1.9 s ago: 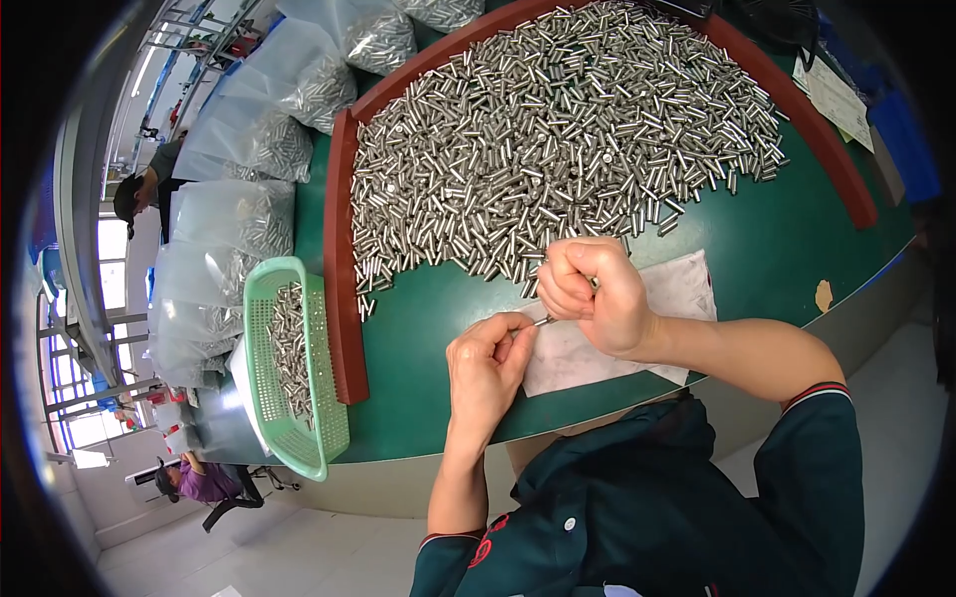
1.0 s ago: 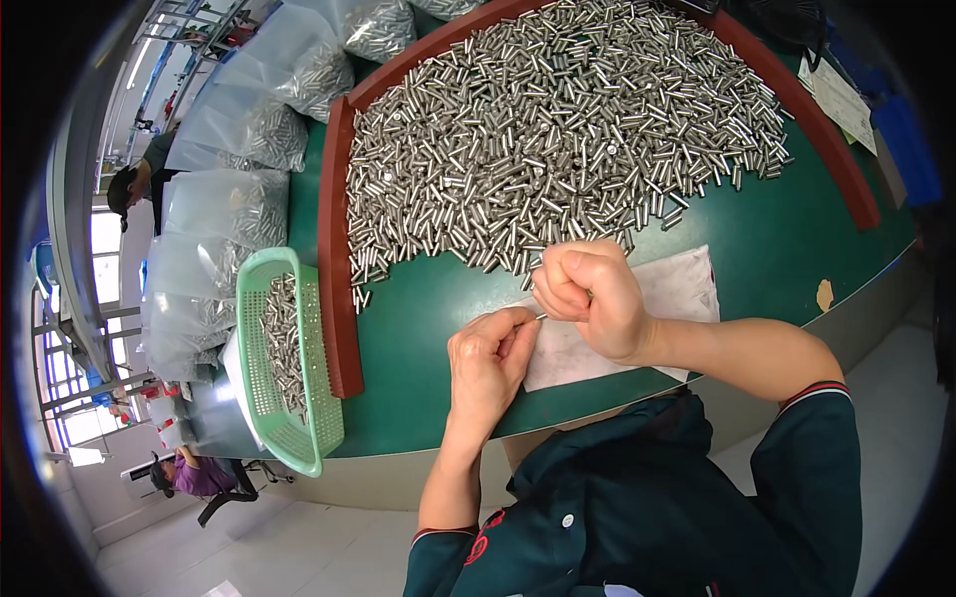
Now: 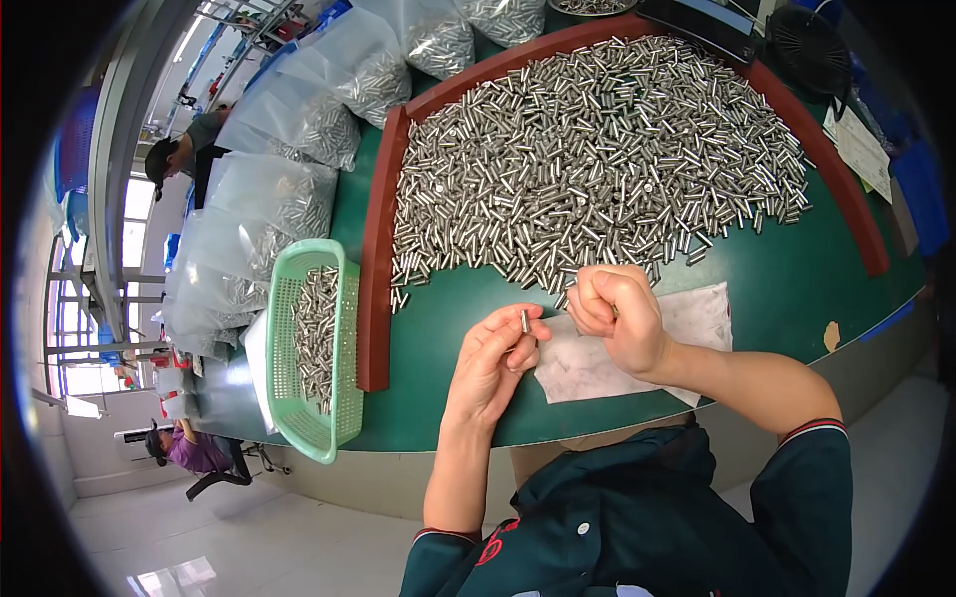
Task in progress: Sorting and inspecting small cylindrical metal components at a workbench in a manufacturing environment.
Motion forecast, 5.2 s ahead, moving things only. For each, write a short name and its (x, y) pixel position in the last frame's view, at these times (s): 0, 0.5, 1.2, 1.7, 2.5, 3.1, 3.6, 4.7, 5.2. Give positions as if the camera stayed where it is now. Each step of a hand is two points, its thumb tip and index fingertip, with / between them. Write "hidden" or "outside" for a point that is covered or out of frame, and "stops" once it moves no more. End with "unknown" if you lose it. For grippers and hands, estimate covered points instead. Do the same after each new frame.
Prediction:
small metal cylinder: hidden (526, 285) (572, 333) (573, 333) (552, 330) (532, 327) hidden hidden hidden
left hand: (511, 319)/(533, 311) (524, 298)/(509, 290) (560, 342)/(554, 337) (561, 342)/(555, 337) unknown
right hand: (590, 280)/(611, 318) (592, 277)/(610, 315) (607, 267)/(625, 309) unknown

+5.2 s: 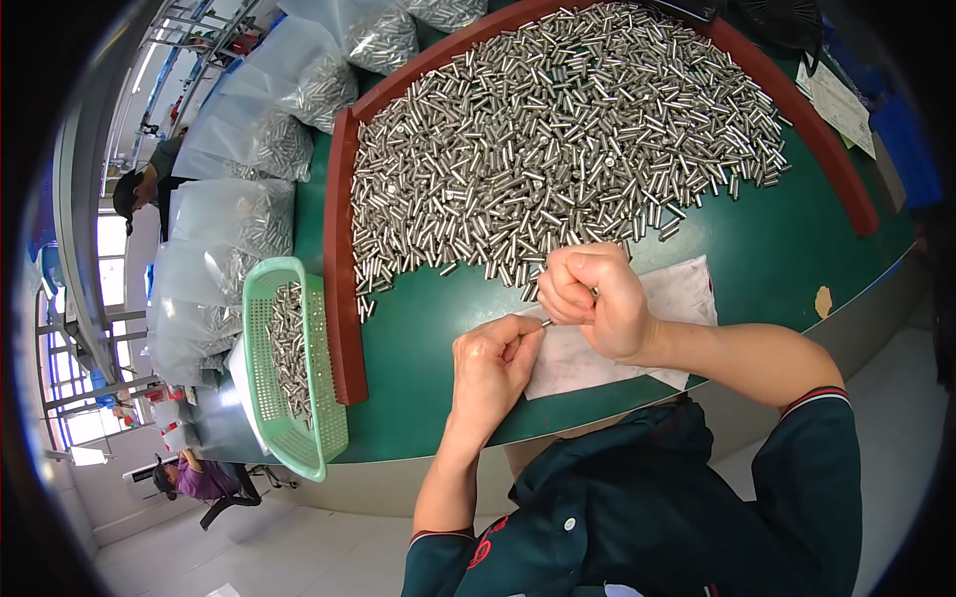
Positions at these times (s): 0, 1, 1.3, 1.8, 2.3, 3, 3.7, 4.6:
small metal cylinder: (544, 324) (492, 306) hidden hidden hidden hidden hidden hidden
small metal cylinder: hidden hidden hidden hidden (500, 286) (471, 306) (459, 291) hidden
left hand: (530, 337)/(526, 332) (482, 307)/(497, 301) (476, 288)/(483, 306) (495, 287)/(484, 291) (490, 294)/(483, 296) (469, 309)/(465, 298) (443, 294)/(470, 282) (534, 301)/(515, 300)

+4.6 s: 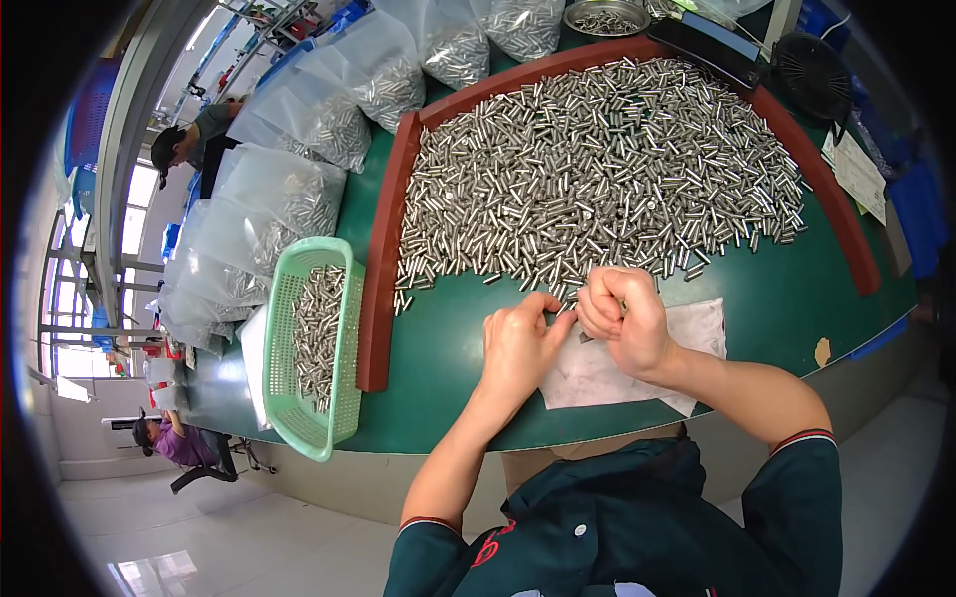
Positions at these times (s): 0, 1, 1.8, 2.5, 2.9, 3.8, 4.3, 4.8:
small metal hand tool: (586, 337) hidden (586, 338) (586, 339) (599, 322) (594, 330) (592, 335) hidden
small metal cylinder: (565, 307) (520, 301) (500, 300) (530, 315) (582, 345) (572, 342) (573, 342) hidden
left hand: (566, 321)/(548, 318) (504, 297)/(522, 294) (486, 294)/(502, 306) (526, 316)/(526, 308) (573, 353)/(565, 348) (562, 347)/(557, 347) stops

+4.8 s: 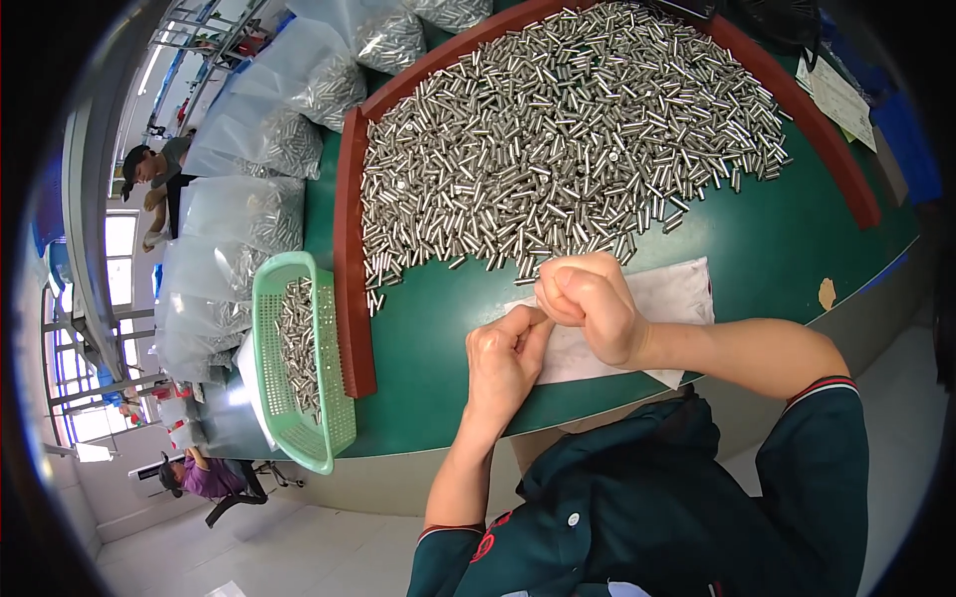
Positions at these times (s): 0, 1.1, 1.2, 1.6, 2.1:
small metal cylinder: (524, 282) (528, 284) (528, 285) (550, 314) (550, 316)
left hand: (542, 322)/(537, 324) (517, 291)/(508, 285) (519, 293)/(510, 288) (537, 324)/(528, 324) (539, 327)/(530, 324)
right hand: (558, 285)/(584, 316) (563, 246)/(591, 281) (564, 246)/(592, 283) stops

